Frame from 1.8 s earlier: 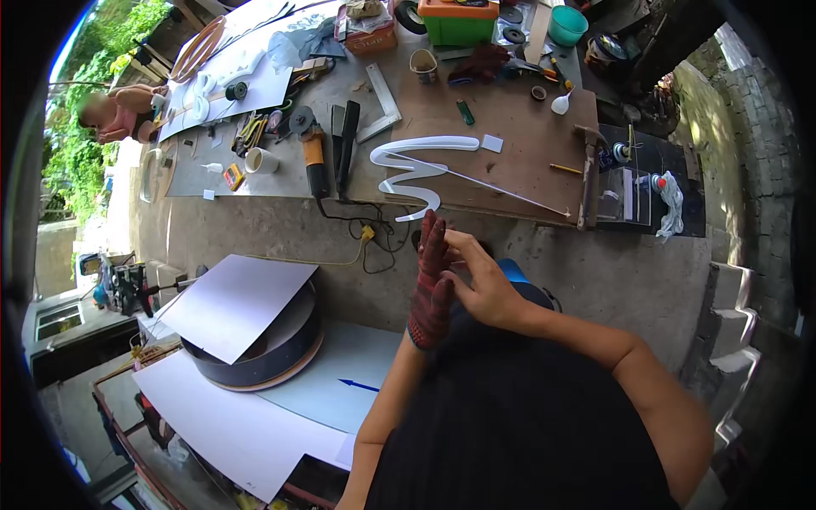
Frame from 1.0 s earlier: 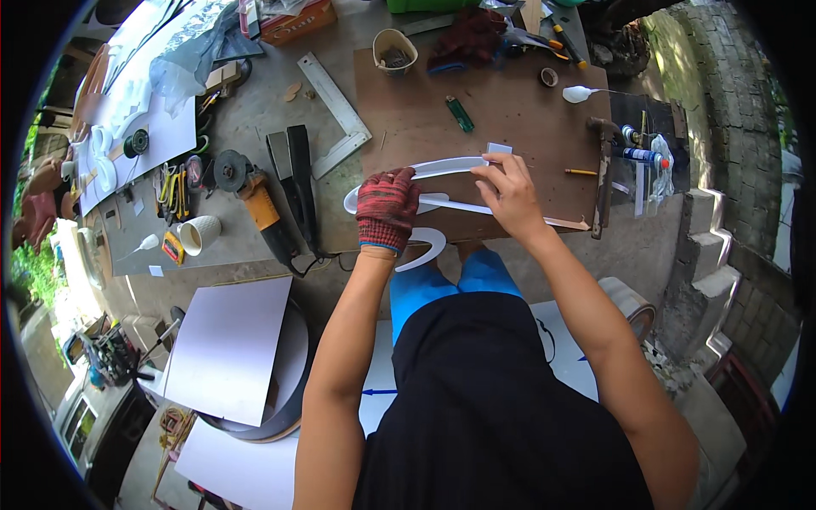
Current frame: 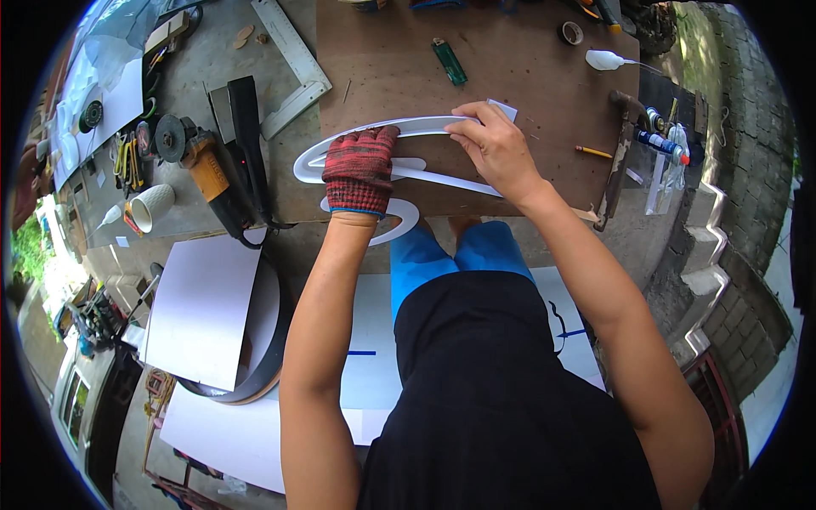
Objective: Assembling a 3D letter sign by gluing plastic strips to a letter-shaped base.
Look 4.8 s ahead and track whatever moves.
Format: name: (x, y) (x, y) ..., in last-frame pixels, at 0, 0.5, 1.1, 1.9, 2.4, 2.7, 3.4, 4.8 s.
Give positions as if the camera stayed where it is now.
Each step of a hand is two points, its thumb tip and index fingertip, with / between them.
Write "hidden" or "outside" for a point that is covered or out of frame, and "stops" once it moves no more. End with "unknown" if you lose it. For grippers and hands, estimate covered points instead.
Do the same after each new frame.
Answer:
left hand: (384, 148)/(393, 127) (379, 139)/(381, 123) (362, 133)/(374, 120) (372, 134)/(382, 122) (367, 126)/(385, 112) (366, 130)/(385, 112) (371, 128)/(385, 113) (373, 127)/(384, 116)
right hand: (457, 137)/(456, 129) (453, 134)/(450, 127) (451, 133)/(436, 122) (448, 137)/(445, 124) (444, 132)/(443, 123) (444, 130)/(442, 121) (447, 127)/(443, 119) (434, 129)/(440, 125)

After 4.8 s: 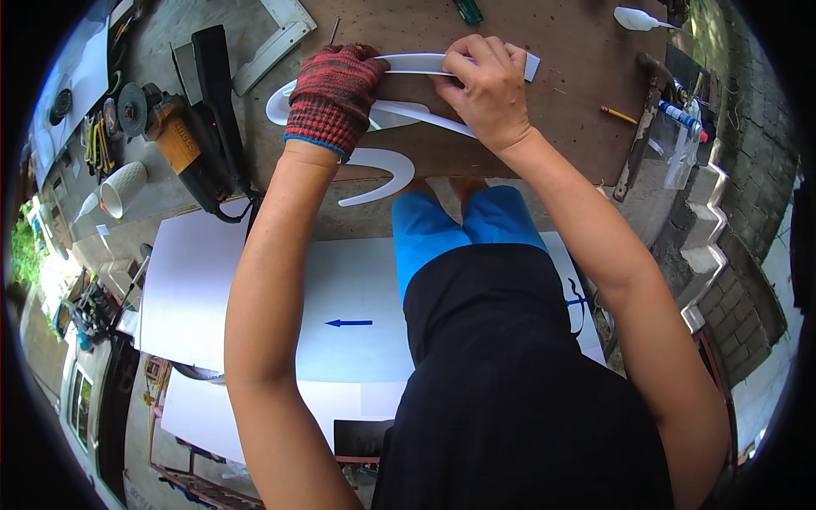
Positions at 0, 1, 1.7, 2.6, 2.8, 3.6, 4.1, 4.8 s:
right hand: (440, 77)/(448, 71) (441, 76)/(443, 70) (462, 77)/(459, 68) (433, 76)/(433, 66) (456, 76)/(452, 63) (448, 75)/(466, 52) (648, 45)/(660, 49) (625, 26)/(628, 4)

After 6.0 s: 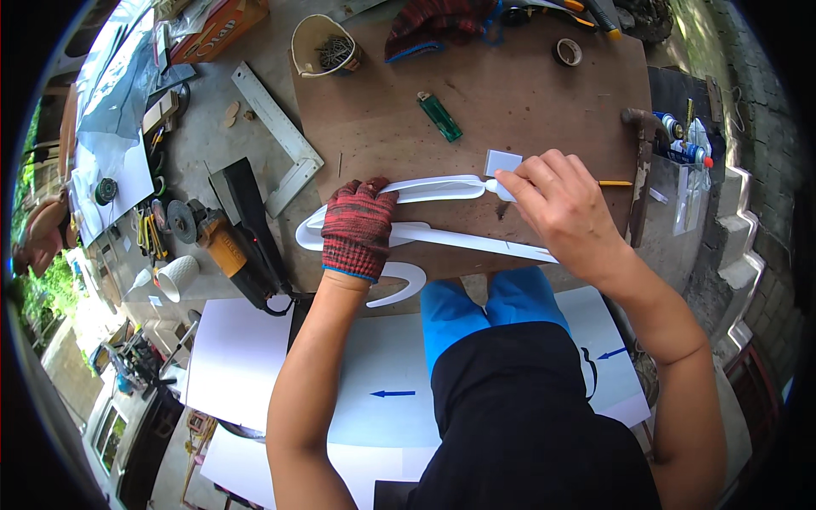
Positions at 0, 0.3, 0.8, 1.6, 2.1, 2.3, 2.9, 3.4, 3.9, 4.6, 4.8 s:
white plastic letter with side strip: (399, 232) (400, 232) (400, 230) (405, 221) (409, 220) (412, 217) (415, 215) (403, 212) (399, 206) stops
small white glue bottle: (505, 190) (497, 195) (531, 194) (586, 126) (581, 133) stops
left hand: (383, 208)/(392, 192) (385, 213)/(392, 191) (385, 209)/(393, 189) (385, 197)/(394, 179) (385, 195)/(398, 176) (389, 197)/(397, 178) (389, 194)/(399, 179) (384, 186)/(389, 180) (383, 179)/(388, 171) (374, 175)/(380, 167) (376, 175)/(380, 167)
right hand: (530, 197)/(512, 174) (519, 205)/(503, 179) (554, 205)/(541, 179) (568, 123)/(589, 94) (450, 180)/(475, 157) (450, 180)/(474, 157) (449, 177)/(475, 150) (433, 178)/(460, 153) (432, 172)/(465, 139) (423, 171)/(458, 133) (424, 172)/(459, 133)

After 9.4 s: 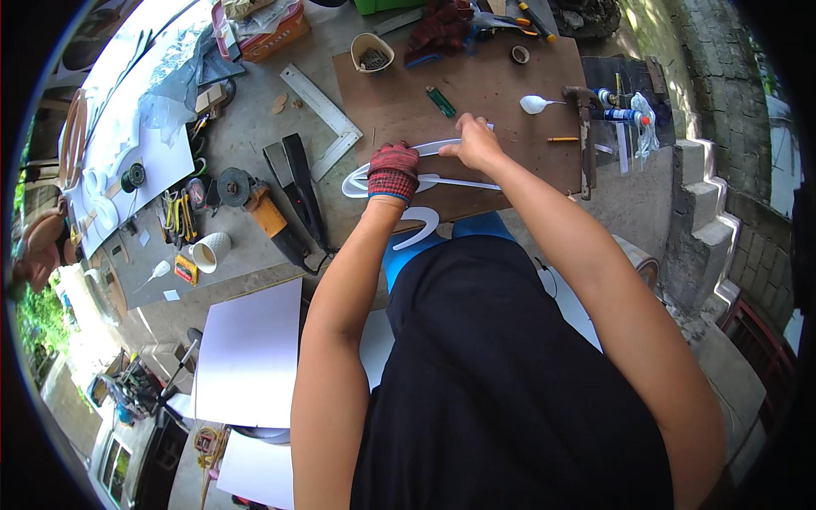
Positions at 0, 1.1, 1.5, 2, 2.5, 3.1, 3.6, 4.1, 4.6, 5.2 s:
white plastic letter with side strip: (422, 181) (424, 180) (425, 181) (424, 180) (407, 184) stops
left hand: (406, 168)/(408, 156) (407, 164)/(408, 156) (404, 167)/(409, 154) (408, 165)/(409, 155) (387, 173)/(390, 166) (385, 185)/(387, 180) (375, 185)/(375, 183) (379, 176)/(375, 165) (378, 168)/(376, 165) (352, 178)/(340, 170)

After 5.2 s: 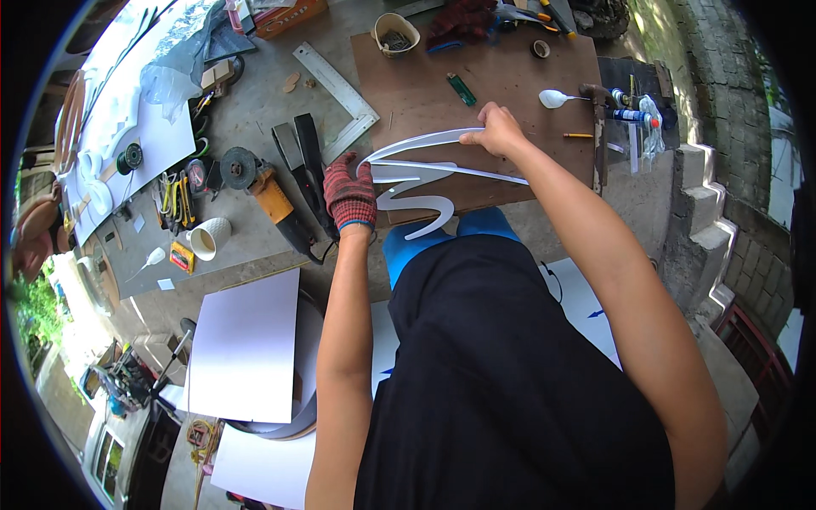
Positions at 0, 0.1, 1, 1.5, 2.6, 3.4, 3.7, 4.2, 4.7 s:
left hand: (364, 163)/(351, 155) (363, 163)/(349, 155) (363, 167)/(362, 155) (371, 167)/(375, 153) (387, 159)/(388, 147) (397, 150)/(394, 148) (396, 149)/(393, 147) (396, 151)/(388, 146) (364, 160)/(359, 154)

